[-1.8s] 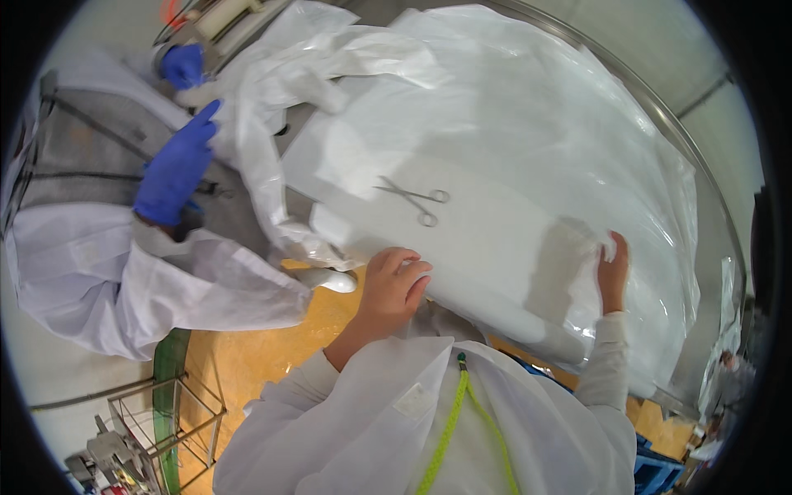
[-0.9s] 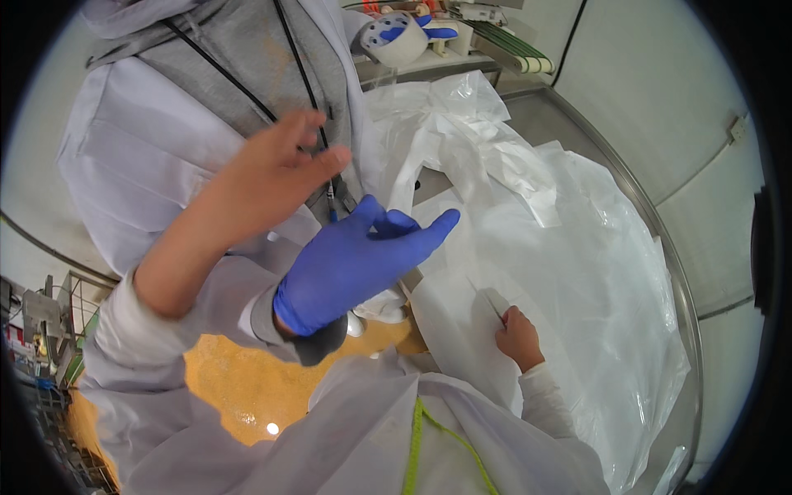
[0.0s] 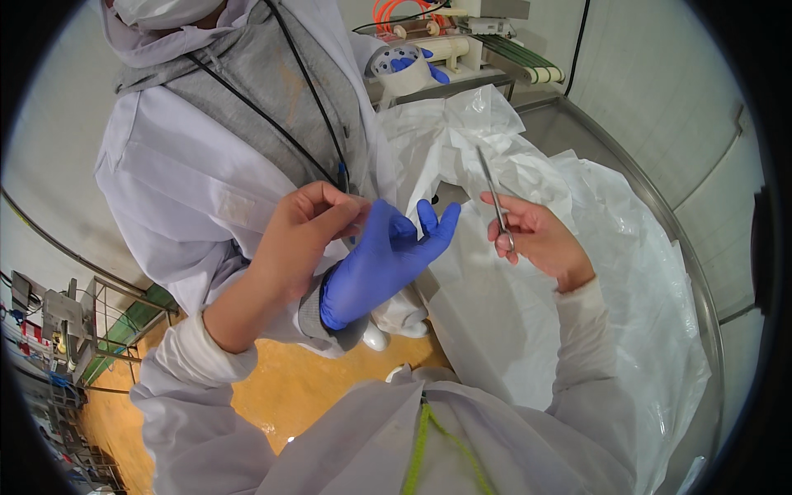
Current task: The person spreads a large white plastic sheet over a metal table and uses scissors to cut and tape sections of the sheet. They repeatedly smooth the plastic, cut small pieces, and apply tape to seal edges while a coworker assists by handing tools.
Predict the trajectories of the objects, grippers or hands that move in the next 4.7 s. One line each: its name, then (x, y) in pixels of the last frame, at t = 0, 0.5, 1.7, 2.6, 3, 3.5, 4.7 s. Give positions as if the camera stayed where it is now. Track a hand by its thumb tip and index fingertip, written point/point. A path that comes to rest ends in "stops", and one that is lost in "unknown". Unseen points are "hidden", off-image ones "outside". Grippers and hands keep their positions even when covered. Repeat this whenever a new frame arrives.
metal scissors: (495, 200) (432, 187) (412, 168) (498, 278) (495, 294) stops
strip of clear tape: hidden (367, 186) (350, 190) (350, 242) (497, 233) (619, 352) outside
left hand: (354, 203)/(353, 208) (339, 208)/(337, 214) (323, 226)/(326, 231) (336, 225)/(338, 227) (509, 191)/(514, 168) (654, 323)/(662, 296) (666, 489)/(666, 486)
right hand: (501, 242)/(485, 200) (473, 200)/(409, 197) (451, 178)/(399, 175) (512, 302)/(507, 287) (504, 285)/(499, 260) (605, 378)/(595, 374) unknown

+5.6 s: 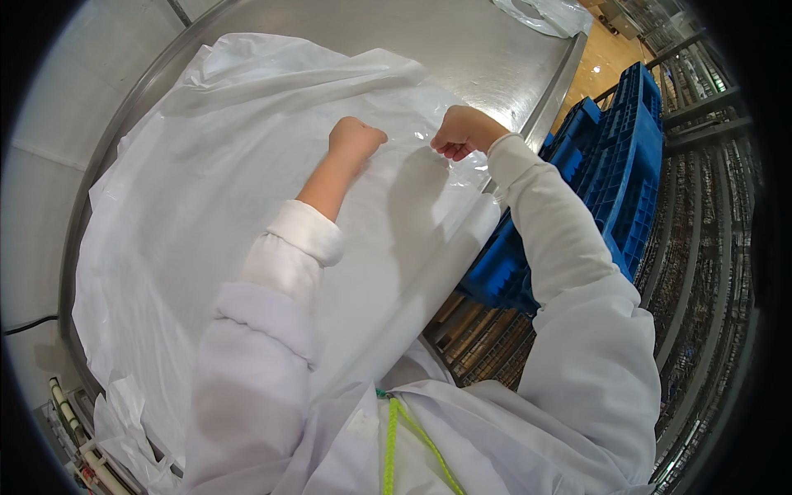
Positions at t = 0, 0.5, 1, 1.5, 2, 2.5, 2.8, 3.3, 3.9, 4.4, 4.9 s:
metal scissors: (216, 460) (216, 460) (216, 460) (216, 460) (216, 460) (216, 445) (183, 452) hidden hidden hidden hidden
large white plastic sheet: (260, 204) (260, 204) (260, 204) (260, 204) (260, 204) (260, 204) (260, 204) (212, 304) (198, 354) (194, 416) (447, 150)
strip of clear tape: (411, 140) (411, 146) (408, 150) (384, 166) hidden hidden hidden hidden hidden hidden hidden
left hand: (383, 139)/(375, 139) (384, 143)/(376, 144) (378, 144)/(372, 140) (379, 187)/(359, 154) (255, 425)/(226, 413) (217, 452)/(212, 448) (200, 464)/(196, 462) (174, 453)/(178, 457) (169, 432)/(169, 426) (181, 454)/(179, 439) (199, 321)/(155, 287)
right hand: (433, 145)/(441, 146) (433, 156)/(440, 156) (437, 157)/(442, 154) (395, 182)/(405, 145) (396, 149)/(405, 125) (231, 432)/(214, 425) (219, 410)/(204, 400) (303, 313)/(298, 292) (242, 359)/(227, 333) (95, 392)/(66, 363) unknown

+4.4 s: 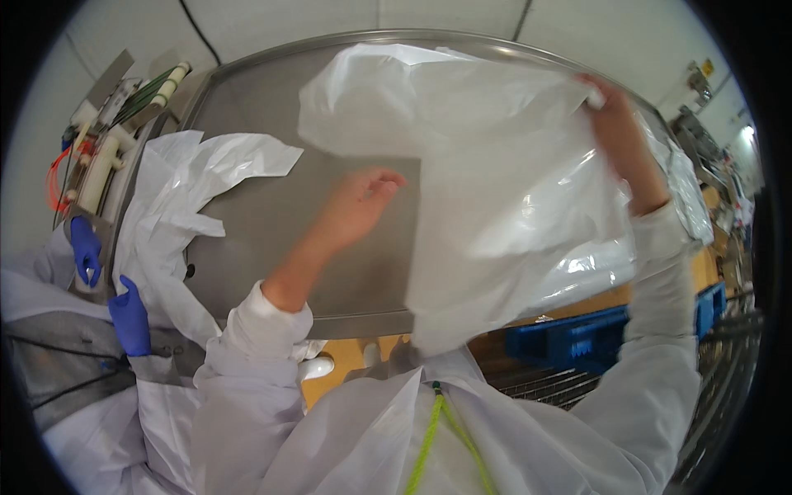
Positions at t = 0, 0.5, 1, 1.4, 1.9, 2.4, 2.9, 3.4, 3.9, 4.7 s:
large white plastic sheet: (501, 186) (696, 171) (698, 333) outside (528, 9) (536, 297) (533, 168) (478, 169) (456, 193) (457, 194)
left hand: (405, 196)/(410, 190) (543, 164)/(519, 126) (546, 42)/(533, 7) (265, 96)/(254, 69) (138, 271)/(129, 256) (106, 215)/(96, 221) unknown

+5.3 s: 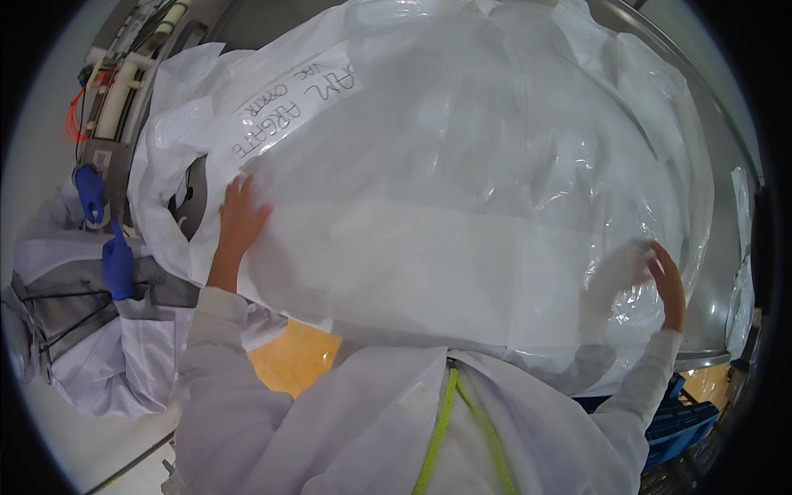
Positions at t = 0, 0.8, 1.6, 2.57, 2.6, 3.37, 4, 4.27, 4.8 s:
large white plastic sheet: (445, 192) (497, 165) (468, 152) (482, 160) (479, 166) (464, 154) (464, 175) (483, 180) (481, 179)
left hand: (269, 210)/(251, 178) (306, 101)/(289, 56) (386, 77)/(386, 26) (393, 80)/(394, 64) (365, 85)/(361, 70) (243, 73)/(231, 70) (244, 48)/(227, 59) (301, 77)/(260, 63) (264, 176)/(253, 158)
right hand: (651, 262)/(654, 247) (671, 217)/(696, 204) (605, 148)/(607, 145) (645, 136)/(656, 126) (659, 150)/(672, 142) (702, 180)/(699, 181) (714, 176)/(717, 176) (660, 185)/(674, 161) (692, 259)/(693, 272)

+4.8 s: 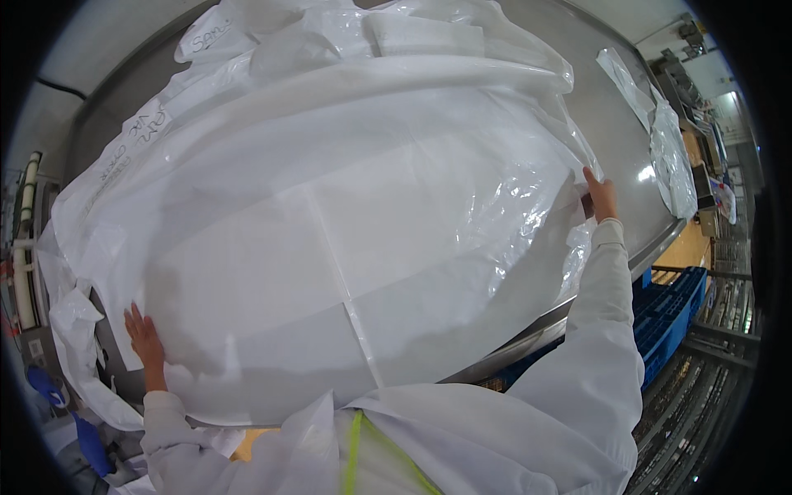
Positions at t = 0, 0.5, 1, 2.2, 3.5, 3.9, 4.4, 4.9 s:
large white plastic sheet: (340, 210) (344, 208) (338, 220) (325, 199) stops
left hand: (146, 319)/(132, 306) (145, 315)/(132, 301) (143, 324)/(130, 309) (327, 260)/(308, 225) (161, 319)/(146, 302) (160, 320)/(145, 304) (163, 315)/(146, 298) (158, 330)/(143, 316)
right hand: (585, 172)/(594, 181) (584, 133)/(591, 129) (584, 123)/(590, 116) (335, 234)/(329, 199) (520, 161)/(533, 145) (524, 162)/(532, 144) (556, 201)/(577, 190) (294, 328)/(287, 324)

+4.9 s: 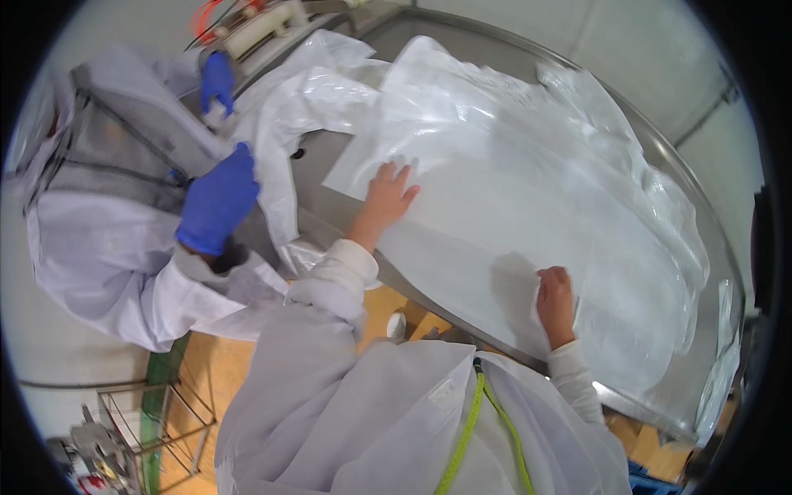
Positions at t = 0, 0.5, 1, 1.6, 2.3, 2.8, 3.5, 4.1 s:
roll of clear tape: (217, 114) (217, 114) (217, 114) (217, 114) (251, 112) (316, 82) (470, 103) (468, 203)
left hand: (411, 189)/(408, 169) (315, 240)/(316, 238) (263, 180)/(263, 171) (215, 207)/(246, 177) (262, 224)/(270, 230) (293, 228)/(284, 221) (319, 216)/(331, 203) (277, 173)/(272, 171)
right hand: (543, 282)/(540, 276) (352, 189)/(352, 192) (290, 107)/(286, 98) (260, 95)/(254, 90) (257, 113)/(250, 116) (333, 84)/(342, 68) (482, 106)/(472, 102) (474, 239)/(480, 218)

